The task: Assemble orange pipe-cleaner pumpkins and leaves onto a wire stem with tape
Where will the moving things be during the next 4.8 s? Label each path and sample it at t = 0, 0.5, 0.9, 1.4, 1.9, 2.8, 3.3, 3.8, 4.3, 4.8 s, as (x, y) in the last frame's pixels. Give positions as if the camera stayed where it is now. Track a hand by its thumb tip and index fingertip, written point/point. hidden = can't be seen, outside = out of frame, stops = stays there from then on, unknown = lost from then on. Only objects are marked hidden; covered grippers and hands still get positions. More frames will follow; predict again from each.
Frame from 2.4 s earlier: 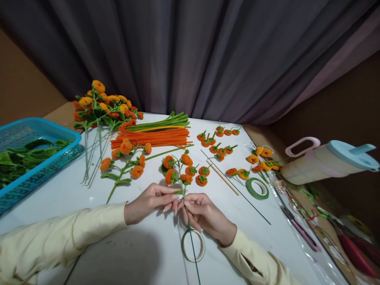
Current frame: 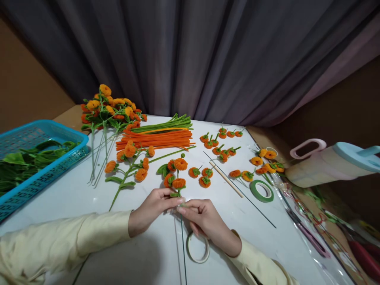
wire stem with orange pumpkins and leaves: (179, 195) (178, 191) (178, 192) (179, 192) (180, 193) (188, 194) (183, 194) stops
orange pipe-cleaner pumpkin: (179, 184) (183, 184) (184, 185) (195, 178) stops
left hand: (186, 199)/(182, 204) (188, 200)/(175, 204) (187, 201)/(177, 205) (186, 201)/(177, 205) (186, 204)/(176, 208) (181, 187)/(180, 192) (175, 184)/(179, 183) (174, 191)/(178, 188) (173, 201)/(179, 187) (177, 202)/(185, 186)
right hand: (179, 207)/(176, 217) (188, 195)/(186, 189) (188, 197)/(182, 184) (201, 189)/(191, 179) (190, 201)/(184, 195) (187, 194)/(189, 198) (183, 196)/(185, 201) (183, 198)/(185, 202) (184, 198)/(186, 203) (184, 199)/(188, 205)

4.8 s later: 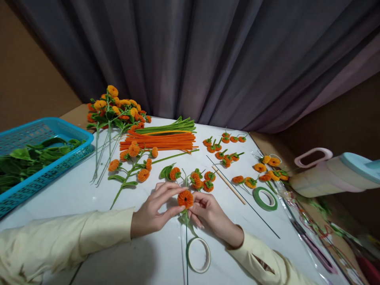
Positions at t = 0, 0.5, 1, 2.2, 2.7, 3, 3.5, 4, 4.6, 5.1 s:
left hand: (179, 206)/(188, 190) (180, 211)/(191, 194) (174, 205)/(182, 185) (183, 197)/(183, 197) (184, 199)/(182, 198) (183, 201)/(181, 198) (185, 201)/(182, 199) (184, 202)/(182, 199) (185, 205)/(184, 201) (189, 208)/(186, 203)
right hand: (186, 203)/(190, 210) (186, 204)/(188, 210) (187, 203)/(188, 209) (185, 211)/(183, 217) (178, 219)/(187, 225) (178, 219)/(185, 225) (181, 220)/(184, 225) (176, 216)/(190, 221) (184, 217)/(184, 218) (186, 215)/(190, 216)

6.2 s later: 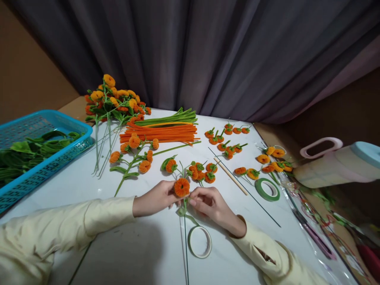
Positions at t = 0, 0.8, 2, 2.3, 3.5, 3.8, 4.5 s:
wire stem with orange pumpkins and leaves: (183, 195) (184, 196) (183, 198) (183, 200) (184, 201) stops
left hand: (190, 197)/(182, 200) (190, 205)/(187, 200) (189, 206)/(183, 202) (189, 207)/(185, 204) (189, 207)/(185, 206) (189, 207)/(186, 206) (186, 212)/(184, 211)
right hand: (188, 202)/(192, 207) (192, 202)/(194, 205) (192, 219)/(187, 225) (194, 215)/(190, 225) (190, 216)/(189, 227) (188, 215)/(194, 228) (187, 216)/(197, 230)

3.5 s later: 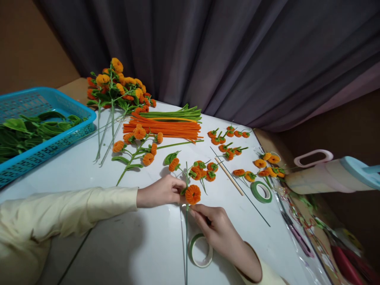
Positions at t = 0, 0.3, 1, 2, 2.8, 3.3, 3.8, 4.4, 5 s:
wire stem with orange pumpkins and leaves: (187, 196) (188, 196) (189, 198) (192, 201) (198, 198) (198, 195) (193, 190) (197, 192) (194, 198)
thin green tape roll with white core: (201, 251) (201, 251) (201, 251) (204, 247) (211, 243) (214, 239) (211, 243) (213, 242) (210, 247)
left hand: (193, 203)/(187, 201) (193, 203)/(188, 201) (189, 207)/(187, 206) (197, 215)/(192, 215) (199, 209)/(192, 209) (218, 168)/(189, 175) (203, 176)/(190, 175) (209, 183)/(204, 186) (188, 196)/(180, 203)
right hand: (192, 211)/(190, 221) (191, 210)/(195, 223) (191, 211)/(199, 224) (192, 221)/(190, 228) (201, 208)/(200, 219) (199, 199)/(207, 212) (194, 202)/(211, 213) (197, 205)/(195, 215) (193, 214)/(192, 224)

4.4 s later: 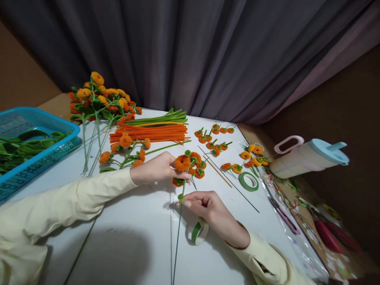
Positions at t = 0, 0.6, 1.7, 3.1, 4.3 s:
wire stem with orange pumpkins and leaves: (183, 188) (181, 195) (178, 196) (177, 198) (177, 199)
orange pipe-cleaner pumpkin: (191, 172) (191, 172) (191, 172) (201, 178) (185, 191)
left hand: (193, 178)/(190, 183) (175, 194)/(170, 202) (184, 209)/(176, 210) stops
right hand: (183, 201)/(183, 211) (180, 209)/(182, 220) (178, 211)/(177, 218) (207, 185)/(199, 181) (197, 200)/(186, 193)

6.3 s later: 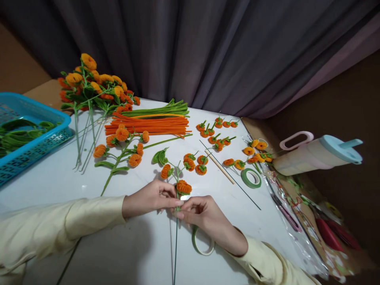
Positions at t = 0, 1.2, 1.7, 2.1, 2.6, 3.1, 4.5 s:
wire stem with orange pumpkins and leaves: (178, 198) (180, 206) (188, 213) (185, 210) (186, 188) (182, 190) (184, 203)
thin green tape roll with white core: (203, 239) (203, 239) (199, 233) (195, 228) (191, 222) (190, 221) (198, 255)
orange pipe-cleaner pumpkin: (184, 188) (196, 203) (208, 226) (205, 221) (200, 175) (194, 186) (183, 213)
left hand: (184, 205)/(176, 205) (180, 215)/(174, 224) (196, 244)/(193, 251) (189, 241)/(184, 239) (190, 185)/(181, 191) (188, 195)/(174, 199) (184, 224)/(184, 210)
right hand: (176, 214)/(180, 217) (181, 235)/(184, 228) unknown

